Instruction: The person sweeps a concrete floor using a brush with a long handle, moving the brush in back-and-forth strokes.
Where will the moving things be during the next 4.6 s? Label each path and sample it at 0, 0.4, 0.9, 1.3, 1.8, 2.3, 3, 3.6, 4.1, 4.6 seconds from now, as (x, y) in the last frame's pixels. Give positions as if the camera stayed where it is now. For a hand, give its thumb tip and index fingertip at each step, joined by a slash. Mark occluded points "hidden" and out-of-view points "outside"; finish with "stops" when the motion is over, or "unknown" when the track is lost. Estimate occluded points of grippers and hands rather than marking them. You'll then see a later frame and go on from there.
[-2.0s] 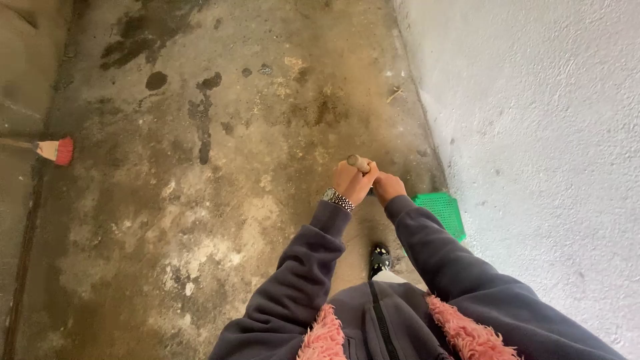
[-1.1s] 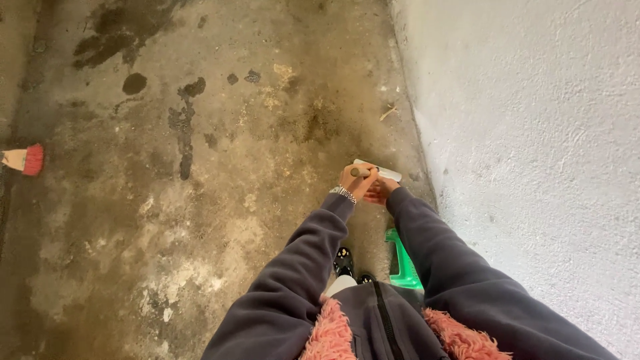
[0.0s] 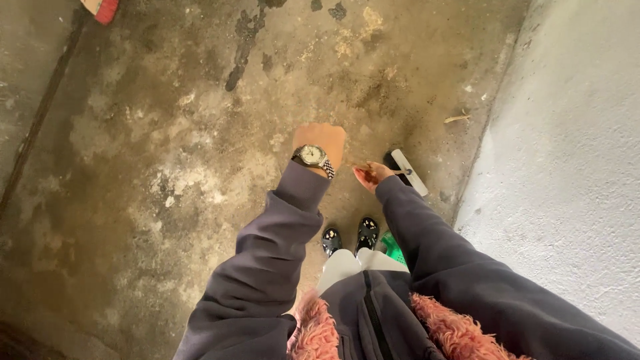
long-handled brush with white head and black bristles: (385, 172) (383, 174) (374, 166) (368, 170) (390, 148) (395, 159) (408, 154) (421, 164) (421, 219) (429, 217)
left hand: (332, 153)/(330, 157) (312, 191)/(312, 202) (329, 217)/(330, 224) (328, 234)/(333, 231) (371, 210)/(371, 195) (362, 229)/(365, 209) (382, 216)/(381, 202) (387, 239)/(391, 221) (379, 293)/(386, 277) (391, 304)/(397, 285)
right hand: (367, 160)/(361, 165) (366, 170)/(363, 172) (368, 172)/(367, 170) (359, 186)/(351, 195) (386, 165)/(380, 172) (384, 174)/(376, 183) (401, 171)/(395, 174) (407, 183)/(403, 185) (407, 230)/(400, 232) (413, 234)/(406, 238)

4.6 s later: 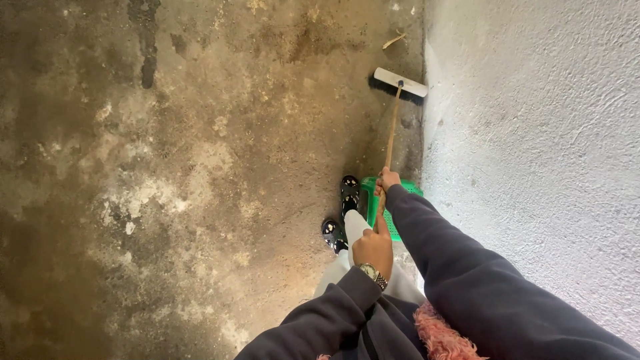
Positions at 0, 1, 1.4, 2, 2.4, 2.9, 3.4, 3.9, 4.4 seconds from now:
long-handled brush with white head and black bristles: (391, 141) (387, 109) (389, 120) (395, 88) (396, 90) (392, 86) (389, 71) (378, 52) (346, 91)
left hand: (378, 234)/(378, 214) (374, 191)/(371, 172) (386, 209)/(383, 190) (390, 179)/(387, 157) (392, 175)/(391, 155) (384, 174)/(382, 152) (388, 152)/(385, 133) (370, 131)/(366, 109) (333, 178)/(330, 154)
right hand: (384, 167)/(378, 174) (380, 135)/(379, 138) (383, 148)/(380, 156) (387, 123)/(383, 131) (391, 125)/(385, 135) (384, 122)/(381, 127) (386, 104)/(382, 114) (377, 87)/(373, 97) (339, 126)/(337, 135)

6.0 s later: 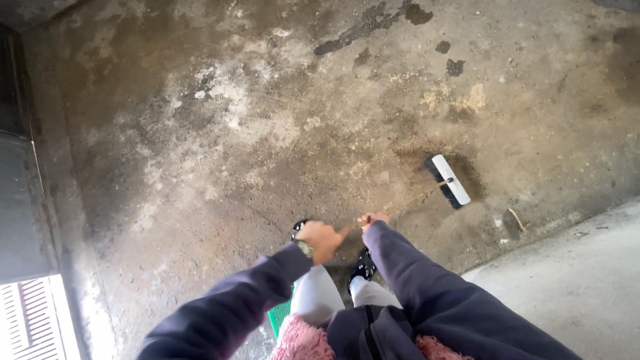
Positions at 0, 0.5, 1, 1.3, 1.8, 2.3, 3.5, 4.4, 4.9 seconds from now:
long-handled brush with white head and black bristles: (406, 205) (459, 185) (417, 181) (378, 179) (367, 174) (392, 164) (373, 158) (402, 147) (435, 140)
left hand: (331, 253)/(347, 228) (405, 228)/(409, 219) (342, 217)/(342, 219) (288, 222)/(290, 221) (284, 213)/(287, 217) (310, 198)/(310, 198) (277, 180)/(274, 185) (313, 177)/(313, 184) (364, 176)/(363, 179)
right hand: (377, 206)/(371, 209) (429, 198)/(423, 200) (399, 188)/(387, 183) (360, 189)/(342, 187) (349, 186)/(339, 185) (371, 173)/(364, 173) (338, 168)/(338, 170) (362, 164)/(355, 165) (398, 159)/(394, 159)

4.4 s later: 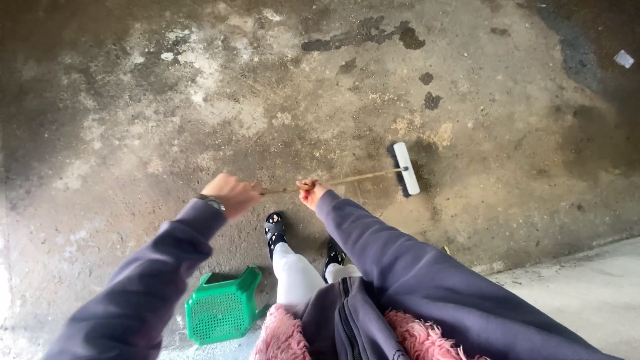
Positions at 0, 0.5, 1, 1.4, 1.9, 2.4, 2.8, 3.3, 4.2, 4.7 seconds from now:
long-handled brush with white head and black bristles: (352, 179) (386, 179) (377, 174) (389, 170) (394, 164) (314, 157) (288, 148) (343, 141) (329, 140) (375, 128)
left hand: (249, 196)/(248, 201) (305, 203)/(304, 204) (285, 190)/(287, 191) (313, 186)/(313, 190) (312, 181)/(316, 179) (211, 176)/(211, 177) (176, 166)/(174, 167) (259, 159)/(261, 156) (238, 151)/(238, 150) (298, 143)/(301, 141)
right hand: (316, 180)/(308, 182) (353, 183)/(348, 183) (340, 178)/(338, 177) (357, 177)/(354, 176) (365, 171)/(359, 170) (290, 164)/(281, 164) (269, 158)/(259, 157) (325, 154)/(318, 154) (305, 153)/(297, 152) (350, 143)/(344, 142)

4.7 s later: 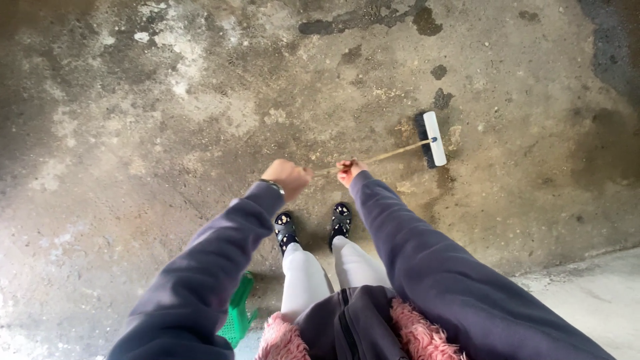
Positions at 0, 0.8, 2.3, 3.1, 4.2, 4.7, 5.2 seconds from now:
long-handled brush with white head and black bristles: (385, 156) (350, 165) (388, 158) (375, 143) (295, 123) (324, 109) (306, 108)
left hand: (299, 182)/(302, 177) (247, 188)/(252, 184) (305, 185)/(306, 190) (290, 164)/(288, 170) (172, 144)/(175, 144) (219, 132)/(224, 131) (183, 125)/(188, 124)
right hand: (355, 160)/(348, 160) (322, 162)/(314, 163) (359, 163)/(354, 163) (341, 139)/(335, 140) (265, 130)/(258, 130) (298, 120)/(290, 119) (278, 118)/(270, 117)

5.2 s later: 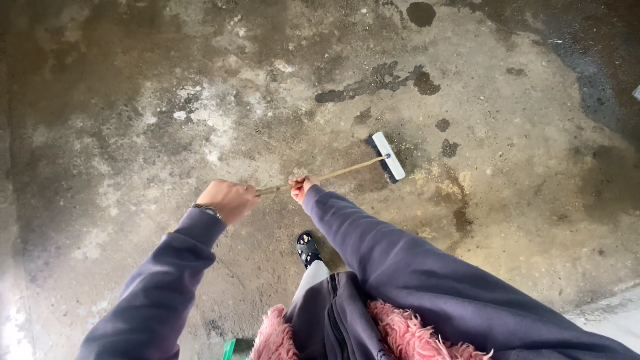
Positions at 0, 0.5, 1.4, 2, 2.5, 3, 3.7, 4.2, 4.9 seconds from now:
long-handled brush with white head and black bristles: (338, 172) (353, 167) (429, 143) (356, 154) (289, 165) (288, 157) (355, 120) (367, 124) (364, 135)
left hand: (241, 200)/(244, 198) (264, 188)/(265, 185) (352, 163)/(357, 159) (270, 179)/(269, 178) (191, 204)/(188, 204) (187, 192)/(186, 191) (277, 137)/(276, 142) (286, 141)/(289, 141) (285, 151)/(289, 149)
right hand: (307, 178)/(302, 179) (321, 174)/(314, 175) (394, 156)/(388, 155) (326, 165)/(319, 165) (267, 176)/(258, 177) (263, 170)/(256, 171) (322, 136)/(322, 134) (330, 139)/(331, 137) (332, 149)/(330, 149)

